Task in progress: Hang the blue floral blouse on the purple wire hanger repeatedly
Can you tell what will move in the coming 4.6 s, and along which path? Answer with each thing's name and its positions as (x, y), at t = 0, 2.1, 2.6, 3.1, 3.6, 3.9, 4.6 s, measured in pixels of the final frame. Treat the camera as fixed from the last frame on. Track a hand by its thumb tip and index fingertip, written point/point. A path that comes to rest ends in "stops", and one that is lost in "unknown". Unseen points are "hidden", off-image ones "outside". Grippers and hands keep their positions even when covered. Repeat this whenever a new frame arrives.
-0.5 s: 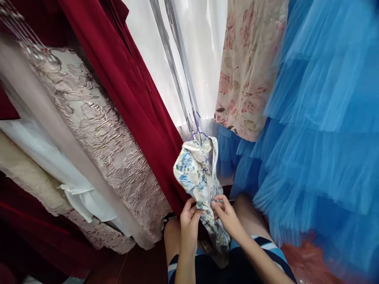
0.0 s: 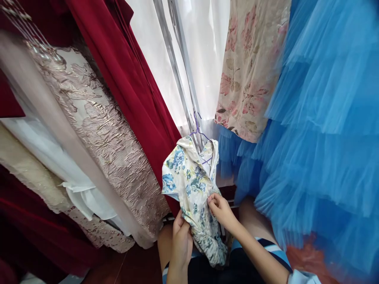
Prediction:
blue floral blouse: (195, 188) (200, 169) (223, 179) (222, 211) (207, 205) (196, 198) (197, 189)
left hand: (187, 212)/(184, 203) (161, 134)/(165, 143) (197, 188)/(196, 194) (211, 181)/(215, 178) (178, 196)/(178, 202) (159, 180)/(158, 185) (175, 145)/(176, 145)
right hand: (208, 201)/(210, 204) (211, 167)/(215, 172) (212, 187)/(215, 188) (214, 183)/(214, 187) (220, 162)/(216, 155) (217, 161)/(212, 161) (231, 159)/(225, 142)

